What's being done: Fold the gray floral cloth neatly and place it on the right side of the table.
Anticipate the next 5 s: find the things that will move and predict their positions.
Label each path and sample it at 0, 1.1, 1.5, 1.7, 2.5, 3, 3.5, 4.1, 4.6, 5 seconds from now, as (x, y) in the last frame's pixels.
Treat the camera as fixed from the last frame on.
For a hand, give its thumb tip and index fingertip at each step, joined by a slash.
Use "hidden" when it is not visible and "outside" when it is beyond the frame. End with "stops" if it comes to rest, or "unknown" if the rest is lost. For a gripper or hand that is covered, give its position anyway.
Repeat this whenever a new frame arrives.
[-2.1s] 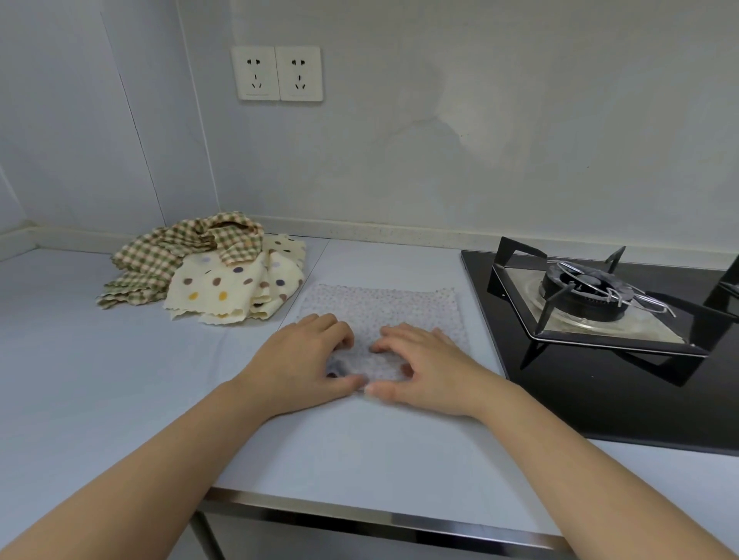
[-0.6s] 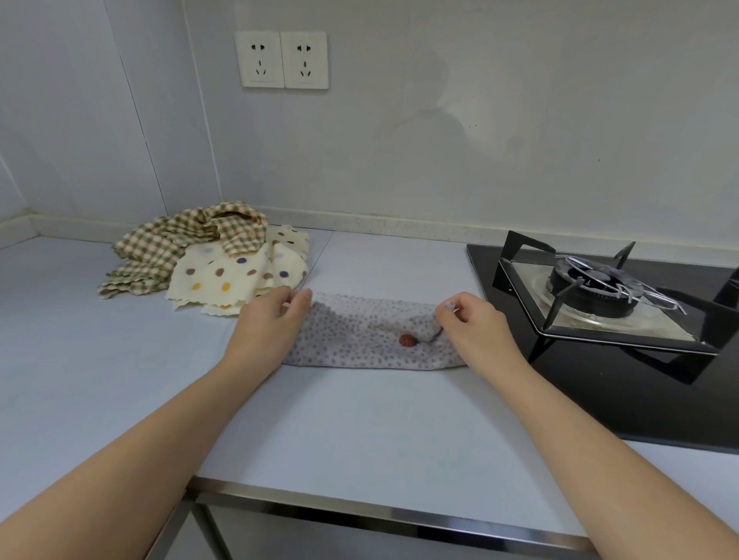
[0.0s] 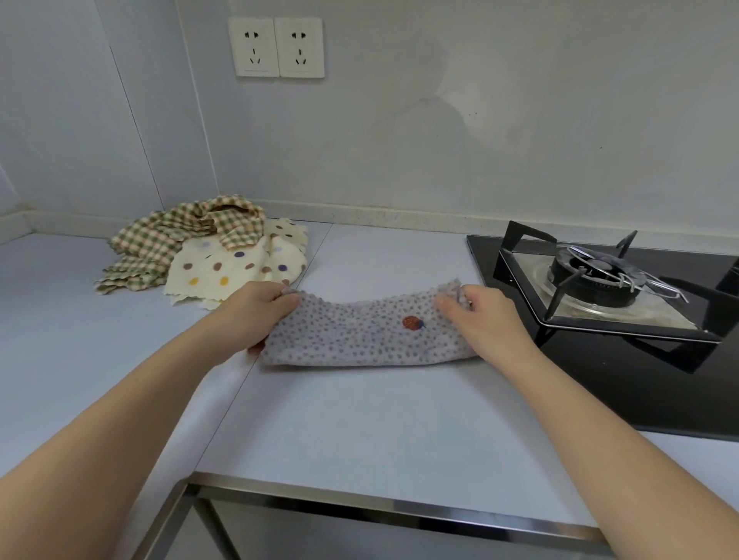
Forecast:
gray floral cloth: (367, 331) (367, 342) (372, 342) (373, 343) (350, 361) (357, 341) (375, 333) (377, 322) (358, 307) (362, 317)
left hand: (296, 293)/(288, 319) (274, 311)/(275, 318) (341, 321)/(344, 297) (359, 344)/(349, 305) (337, 323)/(326, 331) (352, 300)/(348, 251) (336, 289)/(345, 261) (334, 277)/(346, 263) (321, 291)/(326, 297) (352, 282)/(354, 283)
right hand: (438, 296)/(468, 319) (448, 301)/(447, 301) (412, 310)/(409, 291) (393, 337)/(394, 305) (409, 313)/(407, 311) (396, 292)/(403, 270) (397, 310)/(405, 259) (411, 287)/(416, 280) (411, 299)/(405, 301) (415, 287)/(400, 294)

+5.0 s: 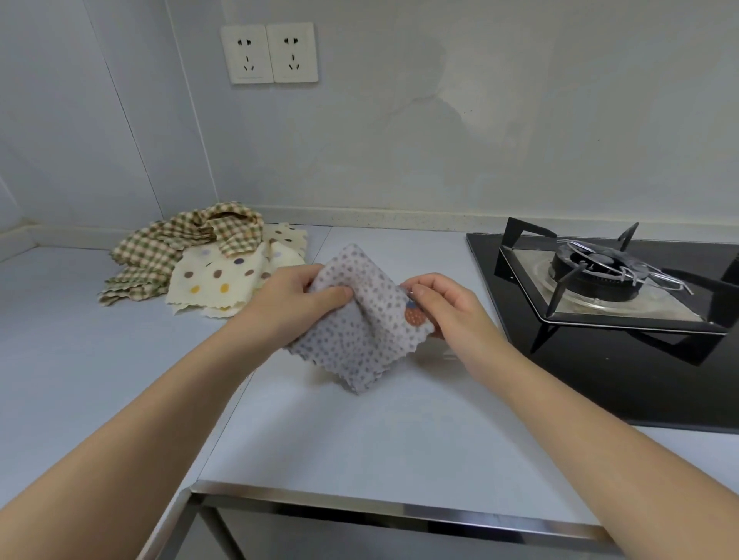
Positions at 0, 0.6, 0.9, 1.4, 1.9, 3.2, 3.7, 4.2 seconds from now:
gray floral cloth: (361, 320) (362, 347) (363, 331) (383, 331) (394, 342) (381, 334) (383, 336) (372, 338)
left hand: (350, 285)/(352, 285) (345, 296)/(347, 308) (338, 277)/(356, 280) (351, 277)/(366, 272) (367, 326)/(351, 318) (363, 292)/(352, 283) (353, 280)/(360, 307) (340, 295)/(346, 276)
right hand: (414, 288)/(398, 295) (409, 285)/(399, 280) (398, 300)/(390, 294) (405, 285)/(405, 285) (406, 288)/(417, 292) (408, 287)/(398, 297) (415, 286)/(406, 307) (406, 292)/(391, 296)

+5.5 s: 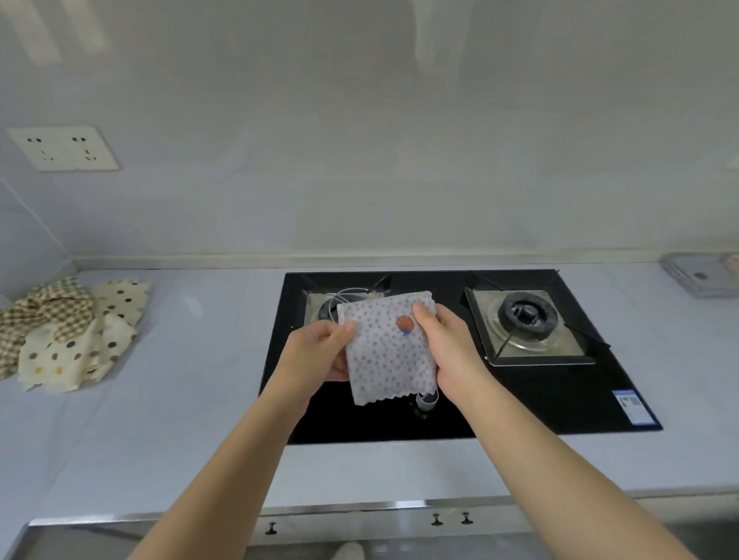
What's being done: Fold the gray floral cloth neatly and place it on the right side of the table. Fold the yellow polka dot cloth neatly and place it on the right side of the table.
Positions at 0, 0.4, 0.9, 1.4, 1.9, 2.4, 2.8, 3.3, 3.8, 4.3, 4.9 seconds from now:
gray floral cloth: (388, 348) (459, 308) (593, 321) (664, 308) (722, 297) (719, 269) (713, 273) (709, 274) (716, 274) (716, 274) hidden
left hand: (352, 322)/(354, 344) (433, 272)/(442, 291) (569, 277)/(564, 301) (638, 266)/(643, 290) (688, 274)/(683, 286) (695, 251)/(686, 264) (695, 260)/(679, 254) (706, 275)/(683, 263) (694, 294)/(676, 278) (634, 380)/(624, 357) (398, 375)/(393, 351)
right hand: (414, 301)/(404, 307) (495, 275)/(486, 289) (615, 289)/(598, 297) (677, 292)/(655, 302) outside (737, 254)/(736, 266) (728, 262)/(728, 254) (723, 275)/(702, 264) (720, 288)/(707, 270) (653, 368)/(634, 338) (439, 348)/(425, 331)

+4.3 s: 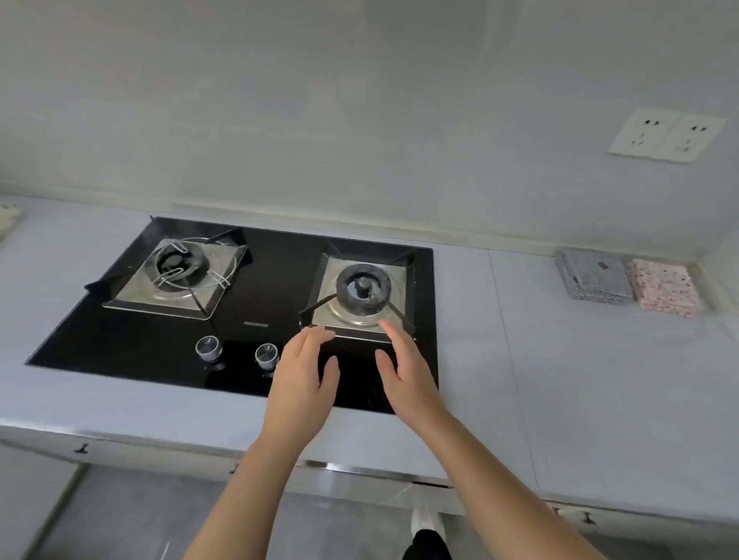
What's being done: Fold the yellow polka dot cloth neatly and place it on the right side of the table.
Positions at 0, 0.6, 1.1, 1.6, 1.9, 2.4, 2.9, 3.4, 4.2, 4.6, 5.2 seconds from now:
pale yellow polka dot cloth: hidden outside outside outside outside (1, 277) (50, 270) (37, 259) (12, 295) (14, 297) (3, 299)
left hand: (333, 356)/(335, 331) (96, 317)/(102, 293) outside outside outside outside outside outside outside outside outside
right hand: (376, 348)/(379, 316) (172, 300)/(173, 281) (17, 247)/(19, 239) outside outside outside (66, 264)/(55, 275) (66, 258)/(63, 263) (10, 290)/(12, 280) (1, 308)/outside (45, 311)/(7, 317)

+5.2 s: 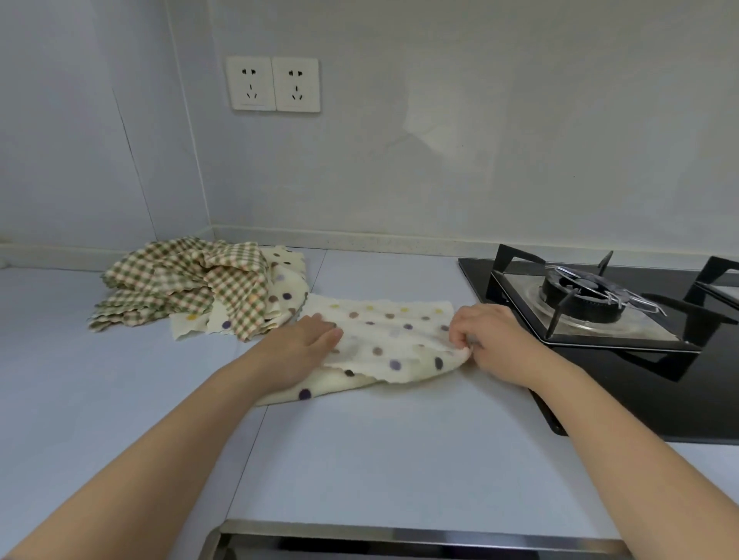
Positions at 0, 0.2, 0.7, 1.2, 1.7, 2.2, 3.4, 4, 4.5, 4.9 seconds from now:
pale yellow polka dot cloth: (381, 343) (380, 363) (382, 324) (381, 313) (391, 356) (389, 346) (392, 365) (387, 360) (399, 374) (401, 356)
left hand: (339, 328)/(340, 339) (338, 345)/(335, 329) (365, 357)/(359, 350) (317, 330)/(323, 330) (309, 321)/(302, 339) (301, 311)/(296, 334) (308, 332)/(314, 312) (373, 360)/(344, 322) (336, 323)/(322, 344) (385, 362)/(374, 365)
right hand: (487, 347)/(463, 352) (482, 343)/(446, 347) (411, 378)/(411, 333) (460, 325)/(449, 324) (473, 327)/(476, 336) (468, 308)/(470, 319) (463, 323)/(459, 303) (428, 338)/(414, 310) (442, 331)/(418, 322) (460, 350)/(413, 323)

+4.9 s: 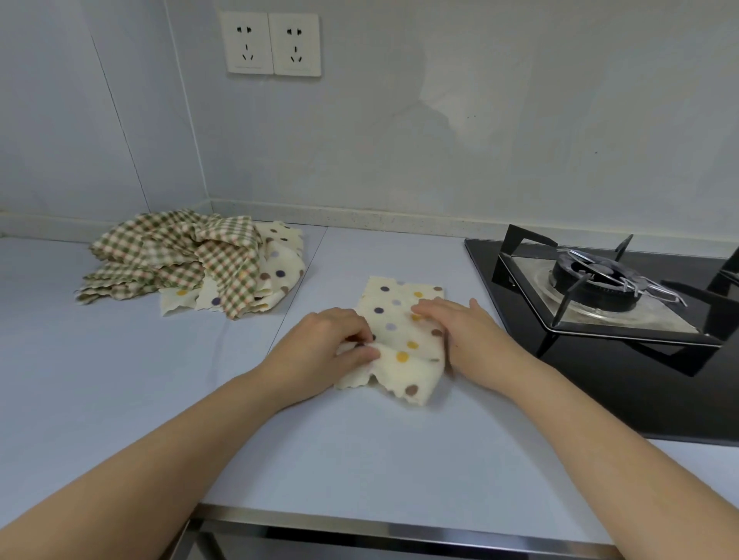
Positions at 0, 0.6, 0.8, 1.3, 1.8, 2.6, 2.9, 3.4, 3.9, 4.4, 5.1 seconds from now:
pale yellow polka dot cloth: (396, 339) (396, 332) (392, 318) (383, 351) (384, 379) (383, 366) (388, 361) (368, 355) (365, 327) (380, 310) (387, 347)
left hand: (378, 346)/(366, 347) (340, 347)/(368, 309) (354, 315)/(344, 339) (347, 326)/(331, 306) (372, 334)/(353, 316) (387, 321)/(388, 262) (393, 313)/(388, 295) (379, 300)/(365, 291) (367, 273)/(345, 256) (354, 278)/(352, 270) (378, 273)/(372, 284)
right hand: (459, 336)/(411, 305) (417, 339)/(383, 322) (421, 298)/(418, 326) (416, 335)/(419, 332) (414, 334)/(411, 337) (416, 319)/(413, 315) (420, 313)/(418, 309) (404, 319)/(409, 326) (412, 305)/(432, 312) (425, 287)/(439, 259) (393, 307)/(415, 313)

